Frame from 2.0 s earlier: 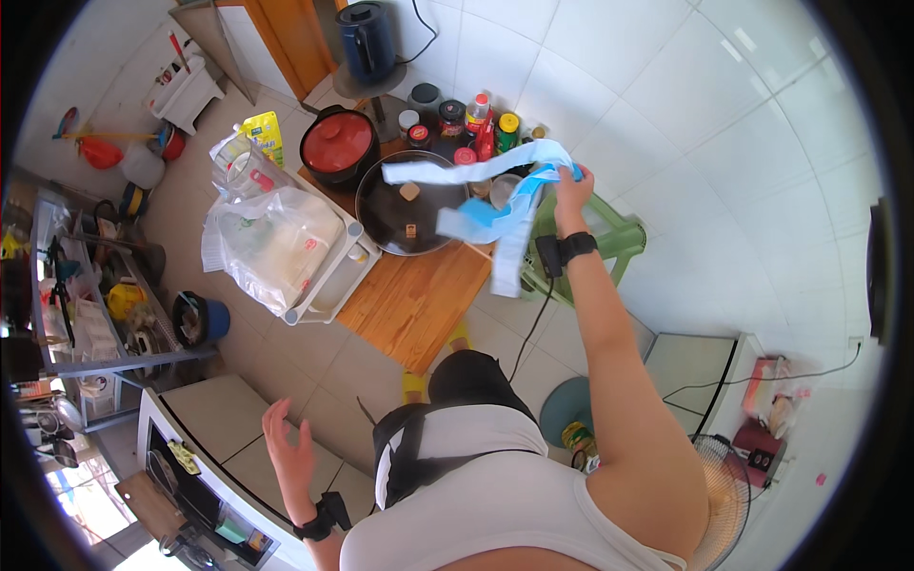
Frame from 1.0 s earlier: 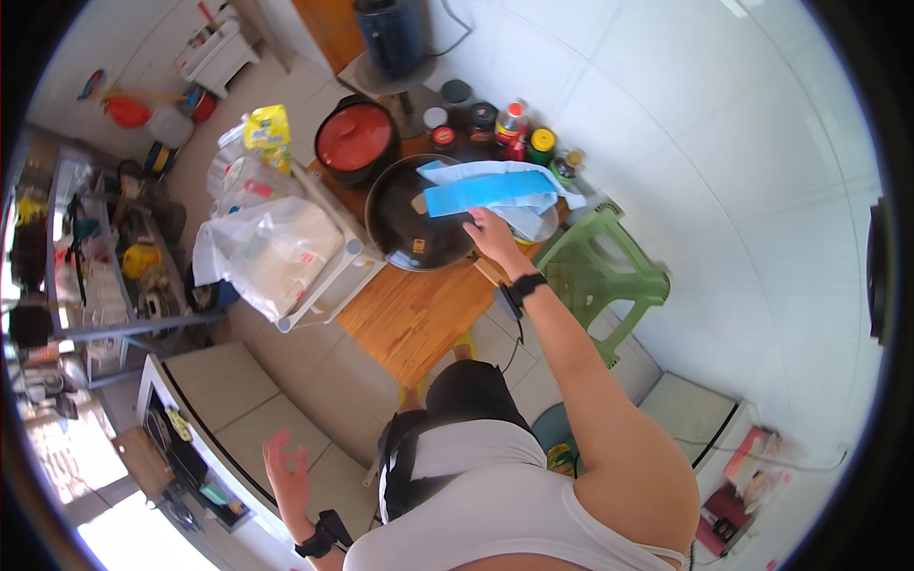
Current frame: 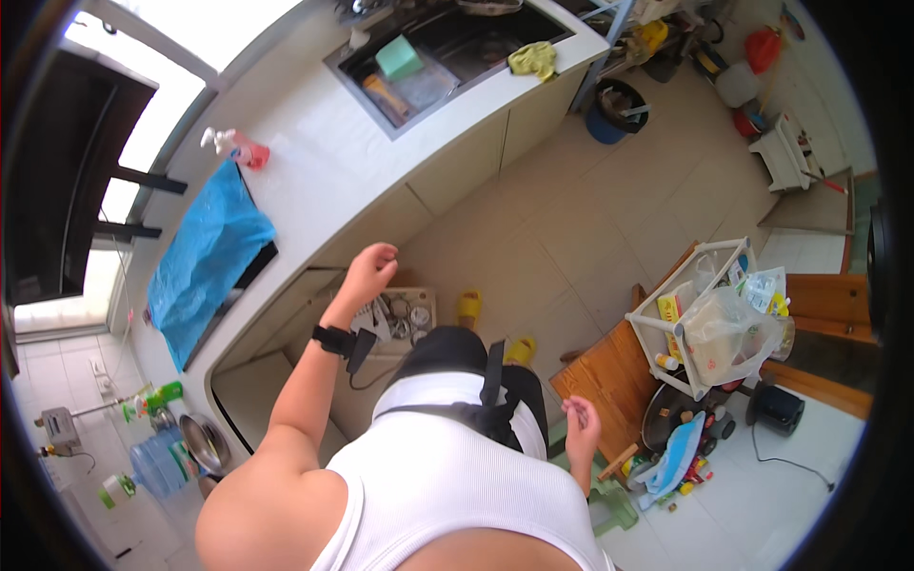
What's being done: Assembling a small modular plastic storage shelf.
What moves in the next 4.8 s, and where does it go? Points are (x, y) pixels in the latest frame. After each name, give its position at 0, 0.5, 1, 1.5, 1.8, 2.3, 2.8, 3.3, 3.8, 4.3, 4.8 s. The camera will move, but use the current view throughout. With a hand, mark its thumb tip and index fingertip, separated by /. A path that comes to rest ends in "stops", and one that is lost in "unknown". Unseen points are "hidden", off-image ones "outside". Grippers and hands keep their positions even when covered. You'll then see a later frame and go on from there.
three small steel cups: (410, 317) (410, 317) (410, 317) (410, 317) (410, 317) (410, 317) (410, 317) (415, 332) (419, 333) (420, 337) (442, 348)
metal egg mold with green knob: hidden hidden hidden hidden hidden hidden (407, 297) (407, 297) (402, 304) (397, 300) (396, 266)
left hand: (393, 260)/(393, 246) (311, 329)/(308, 319) (313, 293)/(312, 286) (342, 313)/(333, 316) (352, 410)/(346, 414) (437, 379)/(435, 378) (449, 340)/(444, 341) (423, 319)/(415, 328) (422, 321)/(418, 327) (425, 330)/(426, 331) (452, 340)/(449, 341)
right hand: (573, 405)/(572, 397) (504, 275)/(496, 268) (477, 123)/(468, 121) (508, 89)/(494, 79) (470, 117)/(454, 117) (444, 227)/(438, 234) (409, 274)/(408, 274) (403, 295)/(391, 301) (394, 300)/(388, 301) (391, 289)/(385, 292) (390, 255)/(384, 258)

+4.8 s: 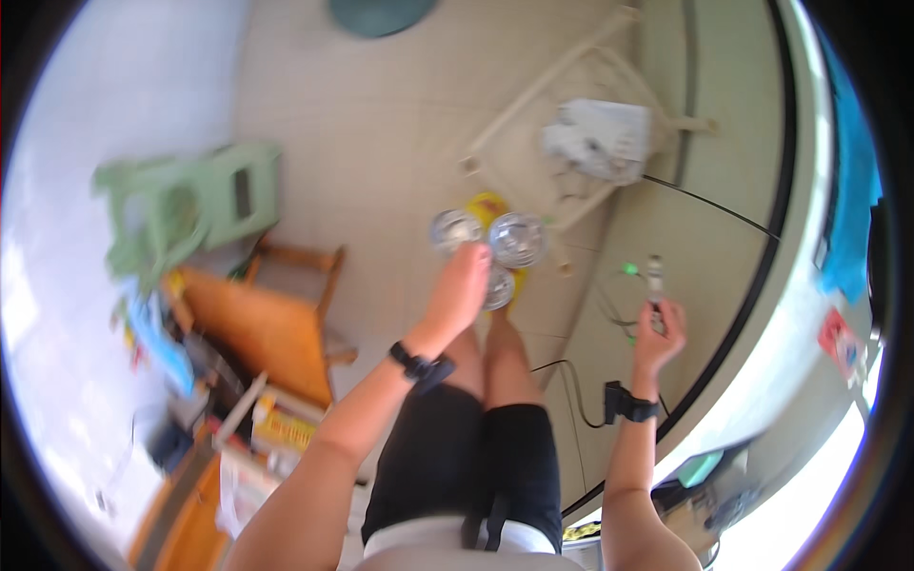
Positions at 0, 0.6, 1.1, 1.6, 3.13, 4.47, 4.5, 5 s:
three small steel cups: (488, 253) (316, 370) (302, 361) (285, 362) stops
metal egg mold with green knob: (636, 293) (485, 352) (308, 330) (267, 337) hidden hidden hidden hidden
white cloth with checkered trim: (600, 138) (600, 138) (600, 138) (600, 138) (598, 135) (442, 284) stops
wire rack and metal molds bunch: hidden hidden hidden hidden (563, 174) (563, 148) (561, 148) (554, 176)
left hand: (483, 258)/(485, 252) (316, 370)/(320, 368) (300, 363)/(306, 361) (295, 368)/(290, 364) (456, 230)/(459, 208) (415, 310)/(422, 289) (414, 311)/(422, 290) (413, 315)/(415, 295)
right hand: (650, 302)/(658, 294) (512, 362)/(507, 353) (319, 340)/(314, 330) (279, 353)/(269, 336) (606, 141)/(629, 149) (579, 138)/(592, 138) (577, 137)/(589, 137) (580, 175)/(584, 176)

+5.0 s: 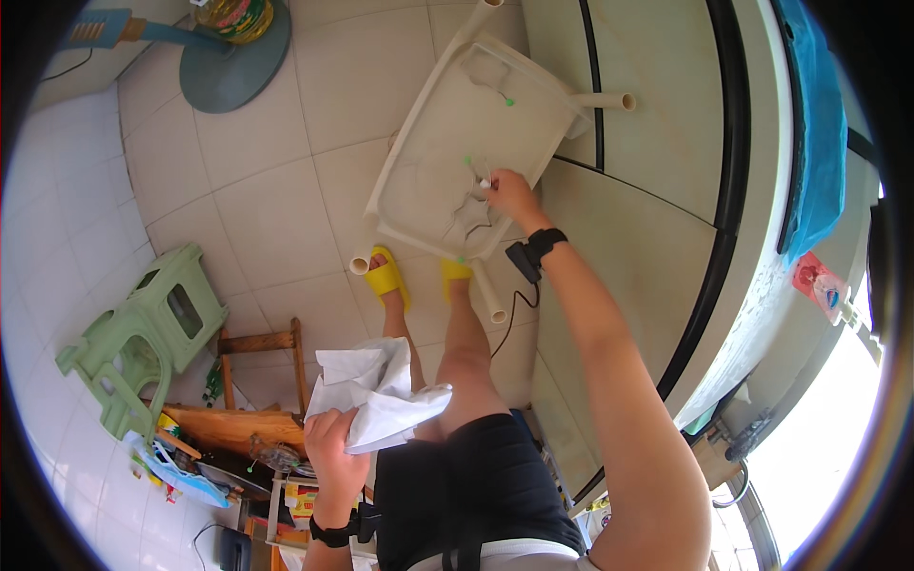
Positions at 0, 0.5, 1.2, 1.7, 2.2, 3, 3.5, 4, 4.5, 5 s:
white cloth with checkered trim: (374, 393) (366, 398) (339, 511) (354, 546) (362, 540) (361, 527) (358, 498) (367, 460) (356, 435) (359, 438)
wire rack and metal molds bunch: (460, 197) (462, 207) (527, 232) (382, 418) (262, 462) (270, 464) stops
left hand: (364, 428)/(358, 412) (359, 432)/(351, 418) (351, 520)/(334, 510) (378, 541)/(363, 533) (385, 538)/(370, 532) (382, 530)/(364, 522) (363, 508)/(347, 498) (373, 480)/(349, 469) (364, 464)/(337, 452) (367, 469)/(343, 460)
right hand: (487, 188)/(492, 186) (491, 197)/(491, 195) (560, 225)/(569, 226) (416, 402)/(424, 393) (268, 451)/(270, 444) (344, 428)/(337, 406) (550, 308)/(561, 280) (522, 147)/(525, 118) (513, 98)/(514, 89) (520, 101)/(522, 103)

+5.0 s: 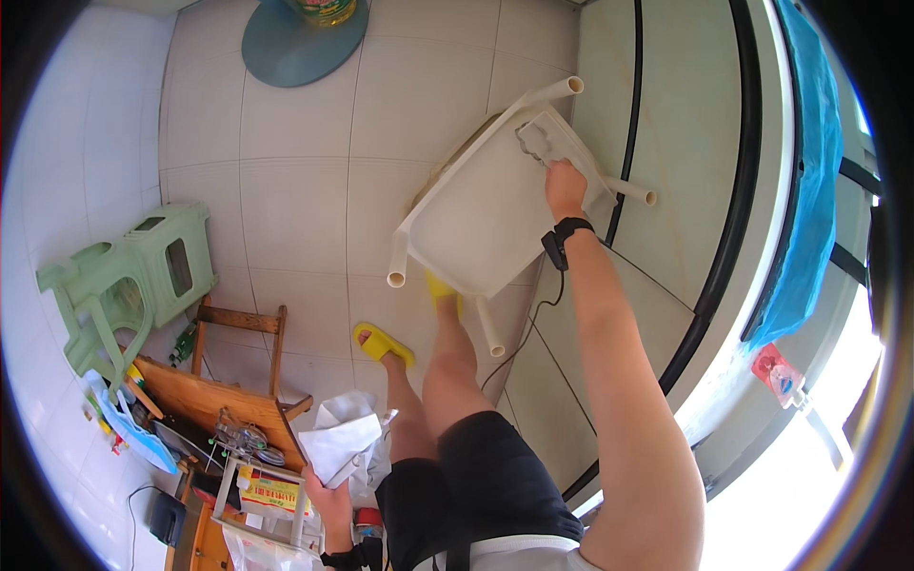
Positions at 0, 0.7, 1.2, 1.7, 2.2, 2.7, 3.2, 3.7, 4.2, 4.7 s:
white cloth with checkered trim: (344, 437) (332, 480) (333, 518) (337, 528) (311, 517) (230, 460) stops
clear plastic tray with metal mold: (537, 143) (570, 315) (242, 505) (214, 450) (190, 426) stops
white plastic shelf tube: (490, 328) (490, 328) (490, 328) (490, 328) (490, 328) (490, 328) (490, 328) (489, 332) (501, 312) (531, 345)
beige plastic shelf unit: (498, 200) (498, 200) (498, 200) (498, 200) (498, 200) (498, 200) (498, 200) (498, 200) (506, 215) (473, 252)
left hand: (345, 468)/(321, 455) (329, 516)/(313, 502) (337, 544)/(322, 536) (343, 552)/(326, 544) (321, 548)/(304, 538) (237, 485)/(228, 481) (299, 491)/(303, 484) (372, 467)/(375, 458) (364, 433)/(368, 425) (369, 386)/(375, 381)
right hand: (551, 169)/(552, 171) (575, 328)/(576, 320) (266, 525)/(245, 526) (226, 469)/(220, 469) (291, 479)/(270, 477) (459, 493)/(437, 489) (524, 447)/(517, 434) (486, 342)/(498, 316) (510, 317)/(514, 314) (462, 329)/(473, 296)

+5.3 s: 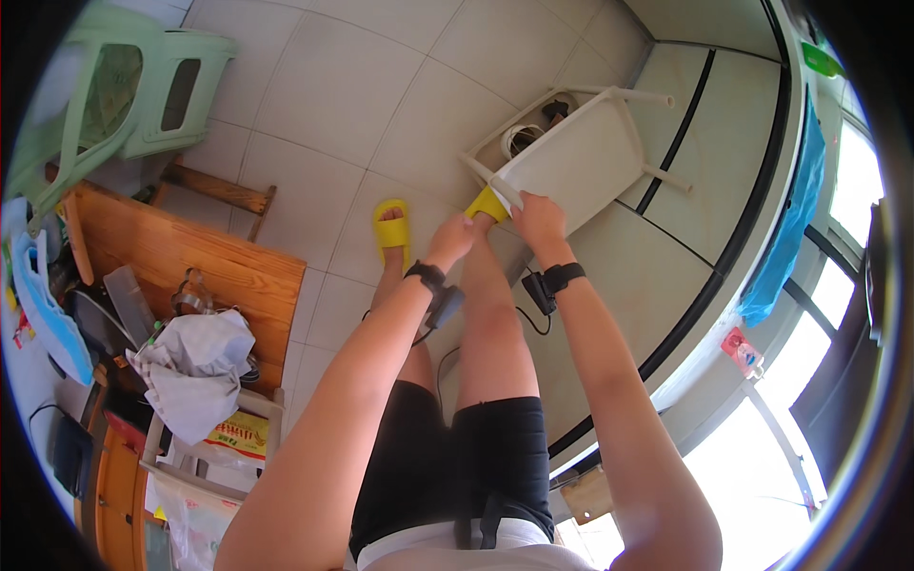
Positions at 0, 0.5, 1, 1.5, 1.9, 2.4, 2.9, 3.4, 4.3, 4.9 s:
white plastic shelf tube: (510, 194) (525, 191) (534, 193) (533, 198) (569, 238) (505, 221) (458, 201) (437, 243) (582, 372) (646, 437)
white plastic shelf tube: (566, 281) (566, 281) (566, 281) (566, 281) (566, 281) (554, 272) (547, 274) (582, 370) (626, 422) (626, 422)
beige plastic shelf unit: (571, 160) (576, 168) (577, 166) (576, 169) (596, 180) (581, 171) (578, 172) (601, 203) stops
left hand: (467, 222)/(468, 221) (503, 203)/(493, 178) (485, 187)/(491, 173) (483, 187)/(489, 173) (523, 204)/(517, 204) (482, 230)/(486, 217) (469, 200)/(473, 195) (456, 215)/(447, 213) (600, 344)/(590, 324) (543, 295)/(545, 264)
right hand: (514, 206)/(523, 193) (519, 209)/(529, 209) (520, 222)/(523, 217) (516, 228)/(520, 214) (544, 273)/(561, 261) (566, 272)/(558, 281) (552, 290)/(561, 282) (587, 414)/(601, 404) (546, 414)/(592, 364) (624, 437)/(632, 438)

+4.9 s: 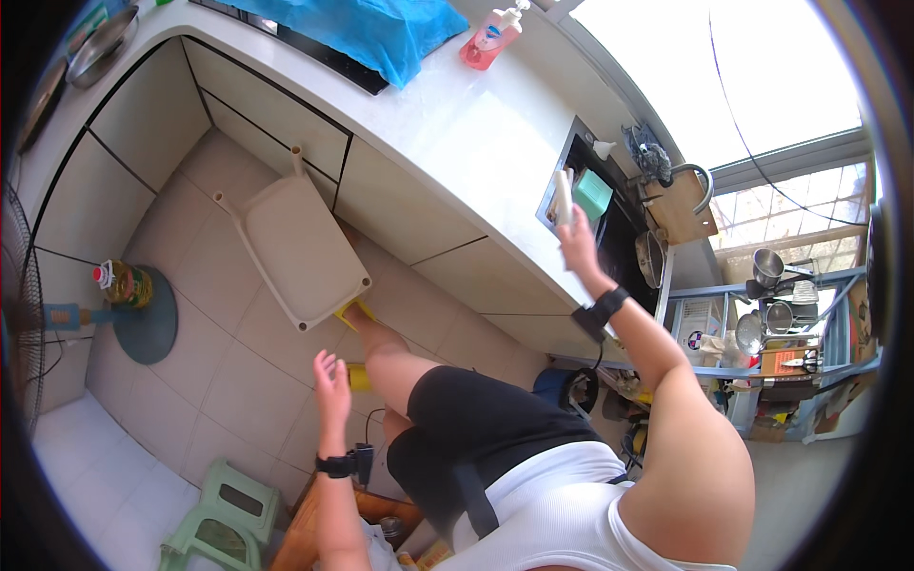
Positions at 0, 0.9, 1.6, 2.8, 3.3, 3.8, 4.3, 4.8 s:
white plastic shelf tube: (564, 198) hidden hidden (636, 260) (598, 270) (595, 276) (643, 252) (581, 221)
left hand: (339, 360)/(325, 347) (326, 377)/(317, 376) (319, 405)/(311, 399) (333, 430)/(331, 430) (357, 417)/(350, 419) (379, 414)/(370, 419) (378, 391)/(372, 394) (353, 434)/(348, 433)
right hand: (561, 223)/(573, 204) (415, 309)/(403, 295) (555, 290)/(574, 261) (669, 278)/(667, 272) (589, 272)/(587, 272) (590, 278)/(591, 277) (648, 264)/(657, 265) (582, 235)/(589, 227)

